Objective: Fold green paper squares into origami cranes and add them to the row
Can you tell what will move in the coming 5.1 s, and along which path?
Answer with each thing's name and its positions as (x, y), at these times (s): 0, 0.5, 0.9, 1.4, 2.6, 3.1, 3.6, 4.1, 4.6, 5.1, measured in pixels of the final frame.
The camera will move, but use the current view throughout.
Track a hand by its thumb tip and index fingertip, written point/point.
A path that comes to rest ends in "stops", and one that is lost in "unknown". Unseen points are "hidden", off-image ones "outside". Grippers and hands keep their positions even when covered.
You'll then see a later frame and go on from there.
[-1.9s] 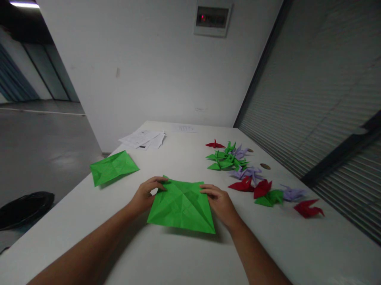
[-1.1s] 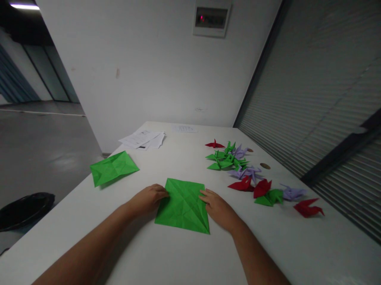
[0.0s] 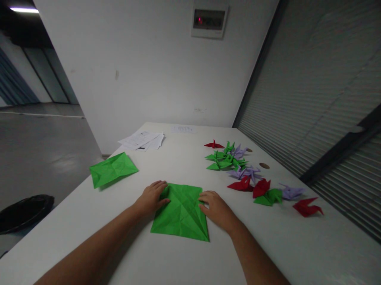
green paper square: (181, 211) (179, 217) (179, 220) (181, 212) (182, 205) (180, 209) (180, 210) (184, 208) (180, 209) (182, 205)
left hand: (167, 200)/(169, 186) (166, 208)/(170, 186) (165, 209)/(171, 187) (163, 201)/(164, 177) (162, 196)/(163, 193) (157, 198)/(163, 195) (161, 196)/(169, 198) (170, 214)/(182, 204) (173, 217)/(182, 199) (167, 211)/(172, 191)
right hand: (201, 204)/(196, 200) (197, 211)/(196, 190) (200, 207)/(198, 187) (201, 197)/(202, 184) (201, 202)/(199, 197) (201, 204)/(190, 201) (206, 206)/(192, 205) (196, 203)/(189, 194) (181, 226)/(181, 199) (191, 220)/(193, 195)

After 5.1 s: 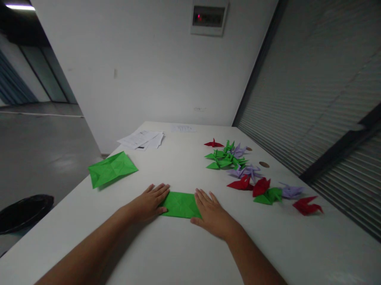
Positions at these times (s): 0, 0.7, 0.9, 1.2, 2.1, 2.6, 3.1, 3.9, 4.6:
green paper square: (181, 205) (181, 204) (182, 203) (183, 202) (180, 192) (186, 199) (185, 201) (183, 204) (182, 204)
left hand: (166, 210)/(172, 191) (164, 207)/(167, 188) (168, 218)/(174, 189) (169, 215)/(177, 195) (165, 195)/(164, 200) (166, 192)/(162, 197) (160, 200)/(161, 200) (161, 198)/(165, 188) (160, 194)/(162, 195)
right hand: (190, 220)/(192, 194) (194, 223)/(199, 192) (194, 219)/(198, 191) (195, 212)/(194, 190) (196, 200)/(201, 182) (199, 195)/(202, 184) (200, 195)/(201, 186) (203, 201)/(203, 185) (204, 199)/(202, 200)

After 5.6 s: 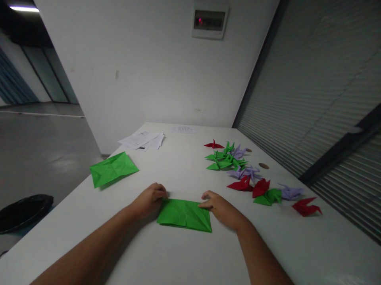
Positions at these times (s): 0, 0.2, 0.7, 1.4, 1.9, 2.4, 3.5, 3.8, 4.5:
green paper square: (185, 215) (188, 215) (182, 214) (183, 213) (181, 211) (182, 208) (185, 205) stops
left hand: (161, 198)/(170, 200) (173, 211)/(182, 205) (173, 222)/(183, 202) (163, 224)/(173, 197) (156, 228)/(169, 193) (159, 207)/(169, 196) (167, 199)/(170, 200) (170, 210)/(176, 202) (166, 210)/(175, 199)
right hand: (208, 207)/(197, 208) (204, 201)/(193, 199) (185, 226)/(181, 202) (198, 230)/(195, 198) (202, 233)/(197, 193) (199, 227)/(194, 194) (205, 198)/(204, 193) (205, 208)/(205, 201) (200, 209)/(202, 183)

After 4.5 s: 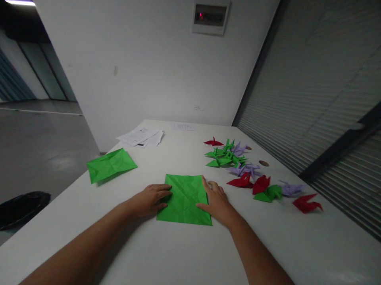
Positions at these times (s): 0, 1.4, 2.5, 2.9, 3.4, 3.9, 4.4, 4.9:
green paper square: (185, 199) (184, 206) (181, 195) (179, 198) (180, 195) (181, 196) (180, 195) (183, 182)
left hand: (165, 205)/(173, 195) (167, 209)/(172, 193) (167, 182)/(163, 175) (172, 188)/(176, 184) (176, 197)/(180, 187) (177, 196)/(180, 189) (182, 203)/(183, 193) (179, 194)/(178, 191)
right hand: (200, 205)/(202, 179) (196, 212)/(192, 192) (200, 192)/(197, 195) (198, 192)/(195, 194) (199, 189)/(197, 192) (200, 189)/(197, 191) (201, 187)/(199, 189) (203, 186)/(201, 188)

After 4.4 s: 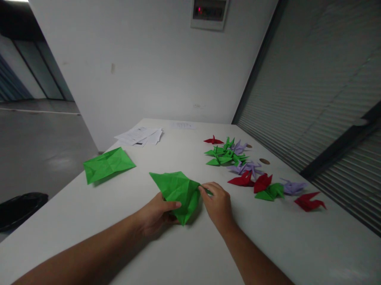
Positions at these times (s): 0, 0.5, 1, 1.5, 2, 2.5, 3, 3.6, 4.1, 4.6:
green paper square: (180, 195) (183, 181) (183, 181) (179, 183) (180, 191) (177, 203) (177, 204) (182, 195) (183, 194) (182, 191)
left hand: (181, 203)/(182, 193) (179, 194)/(178, 191) (177, 191)/(177, 196) (160, 183)/(161, 167) (162, 187)/(167, 182) (170, 198)/(172, 200) (166, 195)/(169, 195) (170, 191)/(168, 189) (170, 186)/(164, 175) (169, 186)/(165, 180)
right hand: (202, 186)/(199, 189) (204, 185)/(201, 188) (204, 185)/(201, 188) (200, 189)/(197, 192) (197, 192)/(193, 196) (190, 199)/(189, 203) (188, 200)/(189, 200) (190, 194)/(191, 187) (198, 188)/(196, 183) (200, 187)/(211, 182)

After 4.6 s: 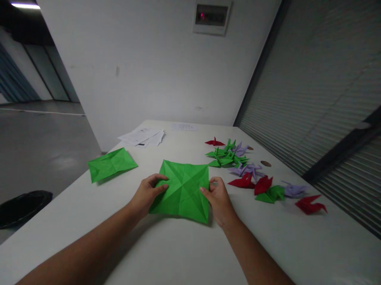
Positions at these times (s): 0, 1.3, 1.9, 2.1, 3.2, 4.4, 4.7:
green paper square: (183, 191) (182, 189) (181, 193) (180, 191) (178, 200) (181, 193) (180, 197)
left hand: (170, 186)/(166, 180) (169, 186)/(169, 182) (170, 186)/(168, 184) (170, 187)/(167, 185) (171, 195)/(170, 184) (168, 184)/(163, 183) (169, 184)/(162, 179)
right hand: (200, 187)/(211, 183) (200, 190)/(199, 188) (198, 192)/(200, 192) (198, 191)/(200, 193) (196, 195)/(198, 196) (201, 189)/(206, 177) (196, 194)/(202, 178)

